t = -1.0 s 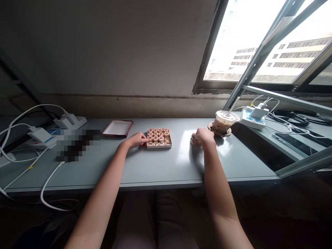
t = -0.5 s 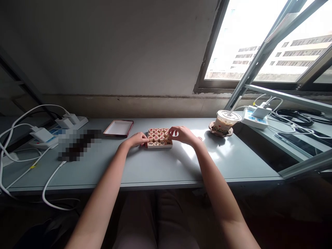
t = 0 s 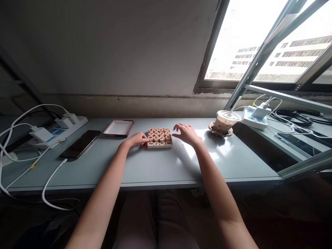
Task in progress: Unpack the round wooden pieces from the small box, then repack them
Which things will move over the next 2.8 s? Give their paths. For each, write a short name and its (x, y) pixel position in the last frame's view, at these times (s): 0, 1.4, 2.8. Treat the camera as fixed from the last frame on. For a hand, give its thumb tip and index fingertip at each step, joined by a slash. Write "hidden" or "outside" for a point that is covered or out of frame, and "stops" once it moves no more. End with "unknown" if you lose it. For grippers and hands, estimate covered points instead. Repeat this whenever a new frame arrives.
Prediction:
right hand: (174, 135)/(176, 131) (164, 139)/(164, 134) (160, 221)/(155, 202)

